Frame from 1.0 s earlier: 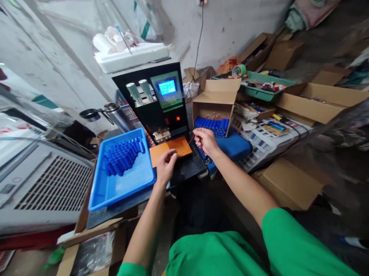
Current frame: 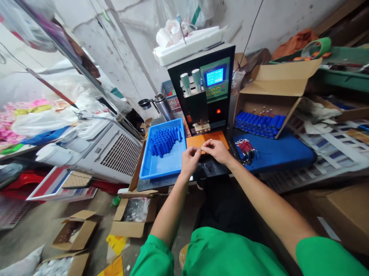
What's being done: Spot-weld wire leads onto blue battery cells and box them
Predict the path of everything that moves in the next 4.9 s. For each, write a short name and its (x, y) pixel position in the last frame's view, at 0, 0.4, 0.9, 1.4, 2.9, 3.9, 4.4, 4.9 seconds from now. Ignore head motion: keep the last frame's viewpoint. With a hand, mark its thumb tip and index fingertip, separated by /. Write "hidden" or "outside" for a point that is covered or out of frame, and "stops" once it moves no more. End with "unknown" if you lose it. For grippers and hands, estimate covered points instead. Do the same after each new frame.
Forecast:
red and black wire lead: (201, 149) (204, 145) (205, 143) (211, 139) (205, 132) (205, 132) (207, 136) (210, 135)
blue battery cell: hidden hidden hidden (185, 141) (203, 136) (202, 137) (203, 137) (206, 136)
left hand: (202, 148)/(200, 153) (173, 147)/(171, 141) (170, 147)/(168, 144) (185, 140)/(181, 136) (208, 137)/(207, 136) (207, 137)/(206, 135) (207, 138)/(206, 138) (200, 138)/(201, 137)
right hand: (200, 148)/(203, 149) (205, 140)/(207, 142) (206, 140)/(207, 142) (212, 133)/(213, 137) (205, 131)/(205, 133) (205, 131)/(204, 133) (207, 136)/(210, 140) (211, 131)/(215, 139)

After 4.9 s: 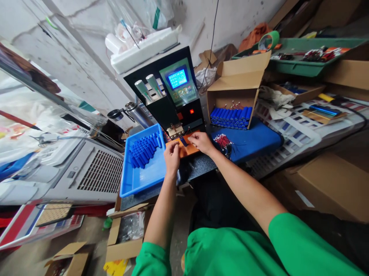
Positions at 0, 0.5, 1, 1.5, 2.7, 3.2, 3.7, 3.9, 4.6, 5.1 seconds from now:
left hand: (178, 144)/(179, 142) (185, 149)/(185, 148) (186, 147)/(186, 148) (184, 148)/(183, 148) (185, 141)/(183, 137) (184, 142)/(183, 137) (184, 142)/(184, 137) (184, 142)/(184, 137) (184, 142)/(184, 137) (185, 142)/(185, 141)
right hand: (187, 136)/(193, 142) (187, 139)/(191, 143) (185, 145)/(186, 145) (188, 140)/(190, 142) (188, 135)/(192, 139) (183, 135)/(188, 140) (181, 136)/(185, 140) stops

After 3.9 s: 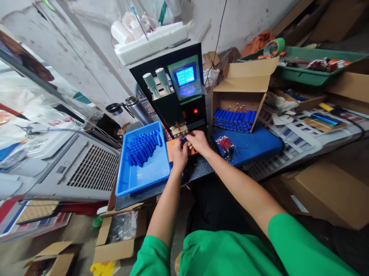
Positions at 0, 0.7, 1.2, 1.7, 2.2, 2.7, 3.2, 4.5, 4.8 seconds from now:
blue battery cell: (183, 141) (183, 141) (183, 141) (188, 141) (221, 121) (245, 112) hidden hidden hidden
red and black wire lead: hidden hidden hidden hidden hidden hidden hidden (216, 132) (201, 145)
left hand: (186, 141)/(186, 136) (187, 141)/(186, 137) (187, 142)/(187, 141) (189, 143)/(187, 142) (191, 143)/(187, 140) (190, 142)/(187, 141) (191, 143)/(188, 141) (191, 145)/(190, 143) (200, 153)/(198, 149)
right hand: (184, 135)/(187, 139) (183, 136)/(186, 138) (183, 135)/(187, 139) (186, 142)/(187, 143) (221, 123)/(219, 120) (241, 116)/(241, 111) (227, 130)/(227, 132) (216, 122)/(218, 129) (200, 136)/(203, 142)

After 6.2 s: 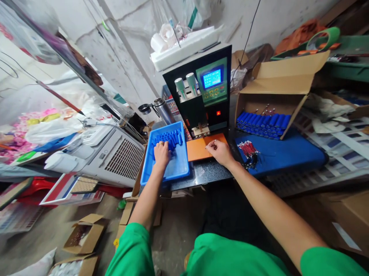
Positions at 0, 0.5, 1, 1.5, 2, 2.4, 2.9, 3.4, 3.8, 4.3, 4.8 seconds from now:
red and black wire lead: (205, 146) (208, 145) (212, 140) (210, 137) (206, 136) (206, 136) (206, 136) (207, 138) (209, 137) (211, 139) (205, 146)
blue battery cell: hidden (179, 146) (204, 141) (204, 141) (203, 141) (202, 142) (202, 141) (203, 141) (204, 140) stops
left hand: (169, 151)/(169, 143) (179, 145)/(175, 142) (209, 142)/(207, 143) (208, 142)/(207, 142) (207, 142)/(207, 142) (208, 142)/(207, 142) (207, 142)/(207, 140) (207, 142)/(206, 140) (208, 142)/(205, 138) (207, 150)/(207, 150) (204, 148)/(206, 151)
right hand: (206, 146)/(209, 149) (209, 141)/(212, 143) (211, 136)/(214, 140) (210, 133)/(212, 137) (206, 134)/(206, 137) (206, 134)/(206, 137) (205, 134)/(206, 137) (207, 138)/(210, 143) (208, 137)/(214, 143) (211, 135)/(215, 141) (205, 147)/(206, 148)

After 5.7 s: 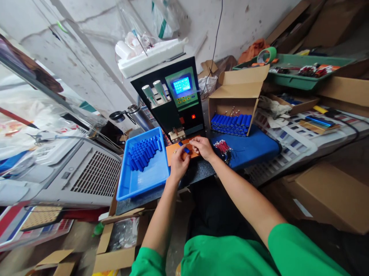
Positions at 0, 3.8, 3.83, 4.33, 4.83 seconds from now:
left hand: (189, 154)/(188, 144) (186, 147)/(186, 147) stops
right hand: (188, 141)/(194, 146) (182, 139)/(185, 144) (183, 139)/(185, 144) (187, 145)/(188, 145) (191, 141)/(190, 146)

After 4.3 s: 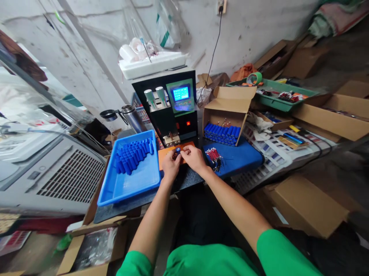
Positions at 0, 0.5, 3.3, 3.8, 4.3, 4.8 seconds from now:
left hand: (181, 153)/(179, 152) (182, 153)/(179, 147) (187, 166)/(186, 164) (186, 165)/(185, 164) (186, 163)/(186, 162) (187, 163)/(187, 160)

